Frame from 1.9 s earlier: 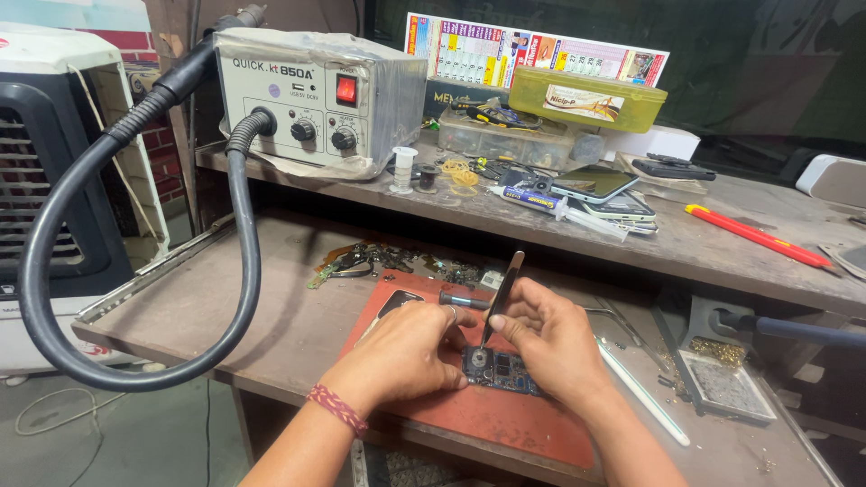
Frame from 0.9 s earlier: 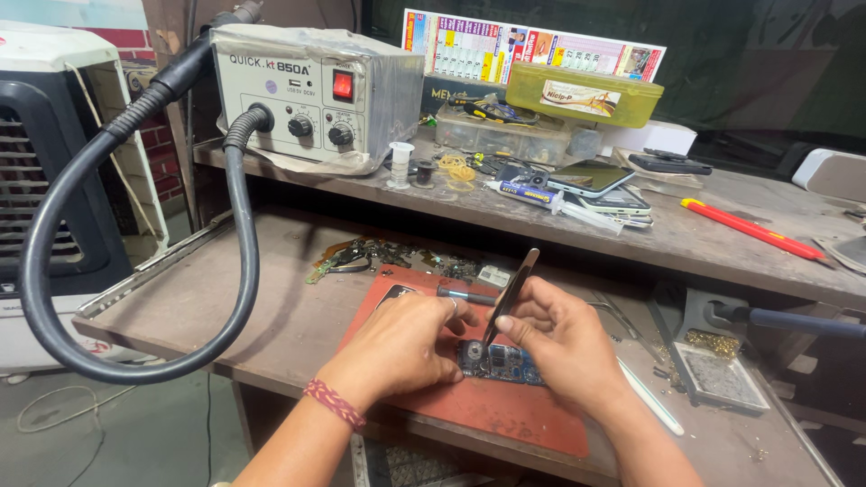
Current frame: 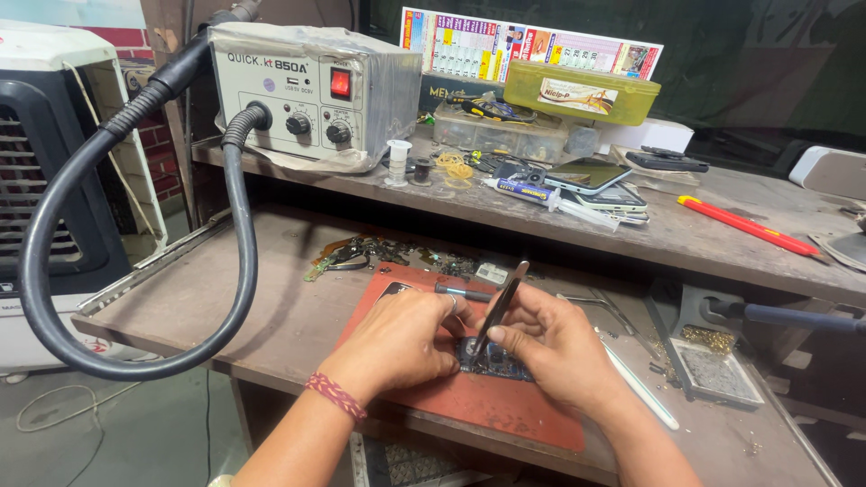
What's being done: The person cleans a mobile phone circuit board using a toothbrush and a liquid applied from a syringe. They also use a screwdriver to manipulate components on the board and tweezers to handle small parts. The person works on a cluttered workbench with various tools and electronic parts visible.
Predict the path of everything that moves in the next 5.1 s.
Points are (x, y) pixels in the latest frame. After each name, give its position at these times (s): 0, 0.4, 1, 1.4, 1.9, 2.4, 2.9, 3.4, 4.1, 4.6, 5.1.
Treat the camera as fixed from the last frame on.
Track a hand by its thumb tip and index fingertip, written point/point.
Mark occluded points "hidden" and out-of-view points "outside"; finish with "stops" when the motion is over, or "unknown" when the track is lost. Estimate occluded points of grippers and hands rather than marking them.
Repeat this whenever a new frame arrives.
metal tweezers: (499, 307) (509, 307) (513, 308) (549, 282) (538, 292) (518, 308) (505, 316) (516, 312) (505, 314) (506, 310) (494, 279)
blue phone circuit board: (495, 360) (495, 360) (503, 361) (509, 346) (507, 358) (502, 367) stops
left hand: (449, 363)/(464, 326) (462, 375)/(473, 328) (470, 382)/(479, 331) (477, 360)/(484, 307) (469, 378)/(486, 316) (459, 373)/(479, 319) (456, 378)/(476, 324) (457, 379)/(480, 329) (449, 368)/(468, 324) (450, 365)/(472, 324) (434, 317)/(449, 296)
right hand: (492, 337)/(482, 312) (500, 337)/(491, 311) (500, 334)/(493, 312) (535, 307)/(529, 286) (521, 320)/(516, 297) (506, 336)/(502, 311) (496, 345)/(493, 325) (504, 338)/(502, 319) (491, 343)/(504, 330) (497, 343)/(499, 325) (502, 307)/(497, 282)

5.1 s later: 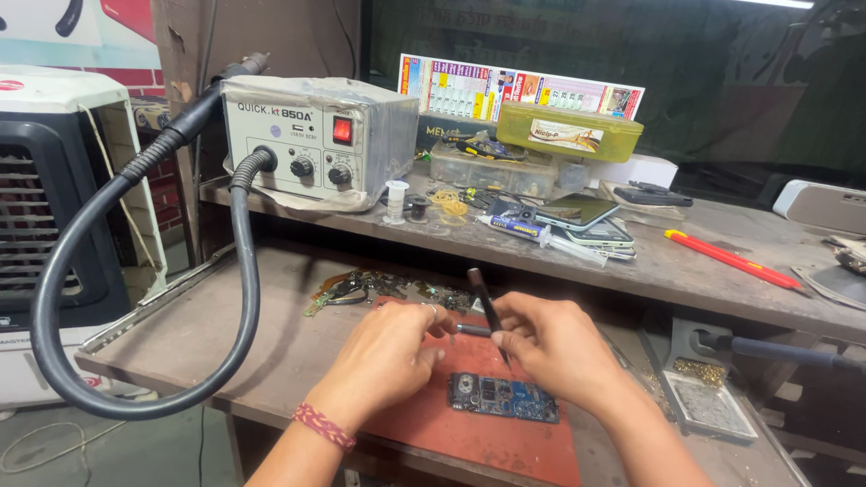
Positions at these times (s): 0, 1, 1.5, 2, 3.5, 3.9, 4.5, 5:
metal tweezers: (490, 314) (488, 354) stops
dark blue soldering iron: (781, 352) (781, 352) (781, 352) (811, 341) (791, 349) stops
left hand: (432, 351)/(447, 329) (445, 336)/(445, 327) (543, 344)/(549, 336) (571, 348)/(567, 333) (552, 355)/(554, 339) (509, 337)/(531, 330) (459, 239)/(465, 231) (451, 195)/(455, 193)
right hand: (498, 340)/(494, 316) (591, 361)/(584, 350) (644, 386)/(657, 395) (751, 349)/(776, 345) (722, 355)/(756, 337) (669, 372)/(682, 379) (539, 275)/(540, 266) (560, 223)/(554, 222)

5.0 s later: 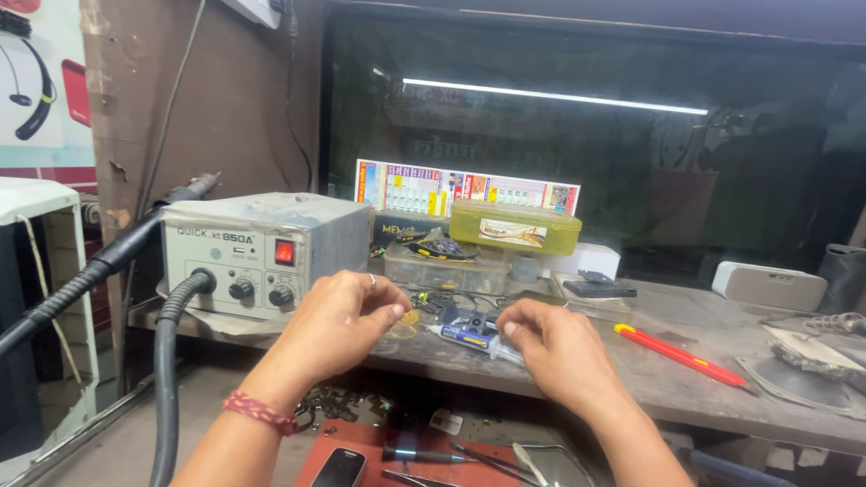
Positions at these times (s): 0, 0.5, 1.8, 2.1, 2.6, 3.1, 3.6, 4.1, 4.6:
white and green toothbrush: (532, 467) (532, 467) (532, 467) outside (476, 419) (459, 429) (449, 433) (445, 437) (441, 432)
syringe with blue label: (491, 346) (480, 340) (653, 411) (678, 408) (625, 412) (632, 408) (606, 413) (596, 414) (564, 400)
left hand: (396, 308)/(402, 304) (401, 330)/(403, 315) outside outside (456, 403)/(462, 382) (446, 411)/(449, 395) (437, 415)/(441, 395) (434, 417)/(437, 396) (429, 413)/(433, 393)
right hand: (509, 329)/(503, 325) (489, 356)/(489, 334) (632, 395)/(629, 394) (674, 390)/(650, 399) (702, 351)/(612, 417) (779, 374)/(637, 424) (743, 375)/(608, 426) (721, 358)/(607, 431) (592, 347)/(549, 343)

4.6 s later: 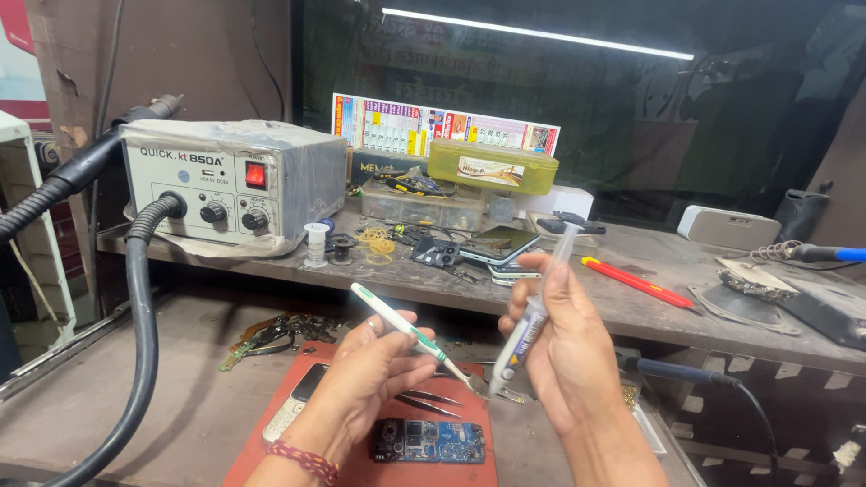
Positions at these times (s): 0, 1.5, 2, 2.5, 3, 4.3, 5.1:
white and green toothbrush: (418, 337) (413, 342) (409, 339) (398, 318) (386, 317) (388, 323) (467, 370)
syringe with blue label: (533, 311) (552, 323) (553, 318) (571, 220) (525, 252) (462, 270) (468, 277)
left hand: (408, 335)/(412, 320) (394, 337)/(404, 323) (394, 336)/(400, 320) (383, 313)/(388, 299) (372, 309)/(377, 299) (378, 317)/(382, 298) (444, 380)/(452, 362)
right hand: (562, 265)/(522, 264) (646, 266)/(549, 302) (646, 259)/(547, 296) (570, 198)/(574, 186) (534, 242)/(526, 232) (475, 303)/(479, 270) (495, 370)/(502, 356)

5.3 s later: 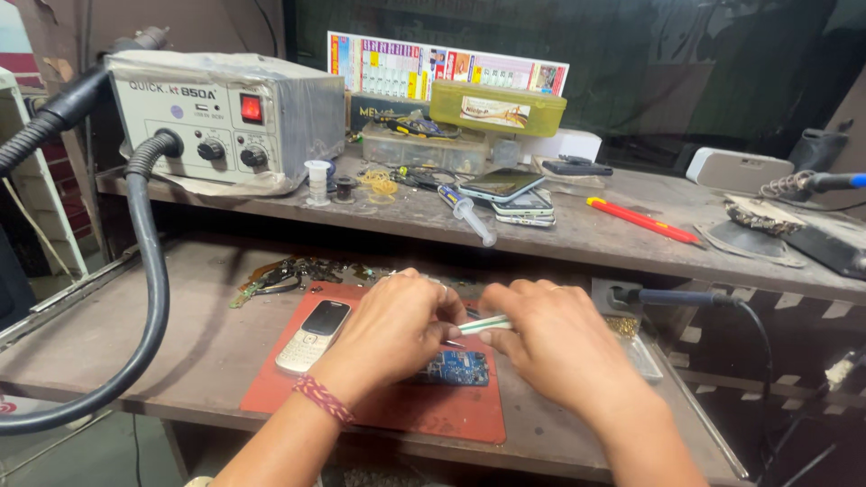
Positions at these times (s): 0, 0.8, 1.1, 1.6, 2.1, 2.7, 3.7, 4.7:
white and green toothbrush: (476, 326) (483, 344) (478, 345) (482, 344) (482, 348) (480, 349) (480, 351) (482, 360)
left hand: (443, 328)/(452, 321) (411, 379)/(417, 330) (412, 379)/(417, 316) (412, 378)/(407, 303) (413, 380)/(408, 303) (410, 380)/(408, 308) (411, 381)/(412, 320) (414, 383)/(414, 326)
right hand: (492, 336)/(489, 304) (505, 354)/(500, 337) (492, 352)/(496, 337) (492, 348)/(496, 345) (492, 348)/(497, 346) (489, 352)/(496, 346) (487, 352)/(503, 341) (490, 365)/(505, 352)

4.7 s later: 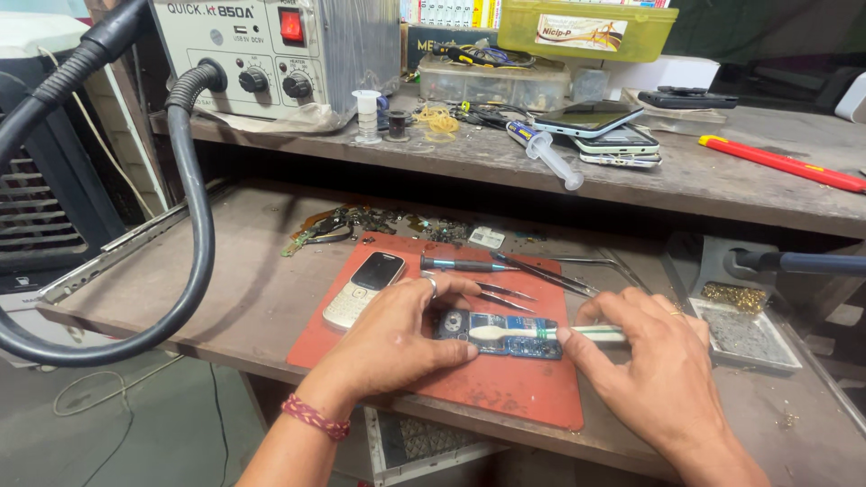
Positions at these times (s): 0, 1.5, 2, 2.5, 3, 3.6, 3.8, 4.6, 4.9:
white and green toothbrush: (555, 333) (591, 300) (590, 301) (589, 301) (592, 300) (682, 262) (714, 262) (674, 292) (627, 325)
left hand: (472, 354)/(474, 290) (461, 323)/(465, 315) (471, 315)/(466, 310) (470, 320)/(472, 312) (475, 293)/(468, 289) (533, 289)/(531, 272) (604, 285)/(612, 280) (529, 309)/(531, 287) (499, 350)/(506, 309)
right hand: (565, 339)/(584, 325) (595, 305)/(622, 304) (596, 308)/(621, 305) (595, 308)/(620, 305) (598, 305)/(623, 304) (692, 261)/(719, 271) (723, 263)/(751, 271) (681, 289)/(705, 299) (635, 321)/(660, 328)

